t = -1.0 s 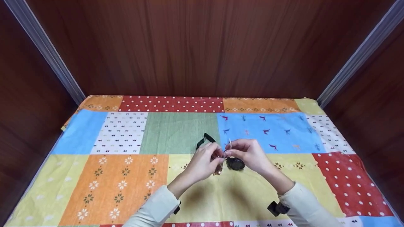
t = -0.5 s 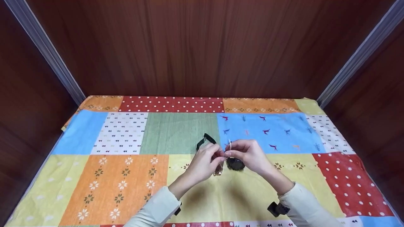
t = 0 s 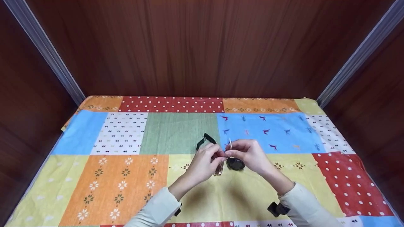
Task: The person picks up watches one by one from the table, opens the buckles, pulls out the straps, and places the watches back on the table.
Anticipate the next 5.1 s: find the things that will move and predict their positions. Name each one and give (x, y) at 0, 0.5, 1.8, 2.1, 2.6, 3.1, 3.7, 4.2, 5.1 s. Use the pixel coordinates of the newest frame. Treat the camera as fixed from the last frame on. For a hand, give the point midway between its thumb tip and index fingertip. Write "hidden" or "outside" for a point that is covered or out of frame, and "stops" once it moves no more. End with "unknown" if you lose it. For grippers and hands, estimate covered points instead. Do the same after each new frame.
white-strap watch with rose gold case: (220, 166) (219, 166) (218, 166) (218, 168) (219, 166) (221, 162) (219, 158) (218, 157) (213, 161)
left hand: (228, 156) (225, 155) (224, 154) (224, 155) (224, 152) (223, 149) (217, 142) (213, 140) (208, 144)

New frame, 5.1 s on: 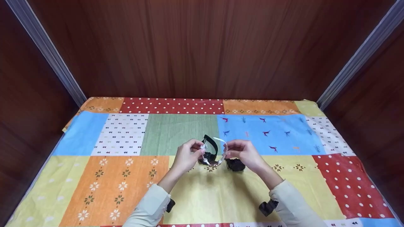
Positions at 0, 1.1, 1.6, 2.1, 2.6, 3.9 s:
white-strap watch with rose gold case: (213, 163) (210, 160) (201, 162) (189, 165) (182, 169) (177, 173)
left hand: (208, 146) (202, 144) (192, 145) (183, 149) (175, 151) (168, 160)
right hand: (228, 149) (225, 148) (214, 149) (203, 150) (194, 155) (190, 161)

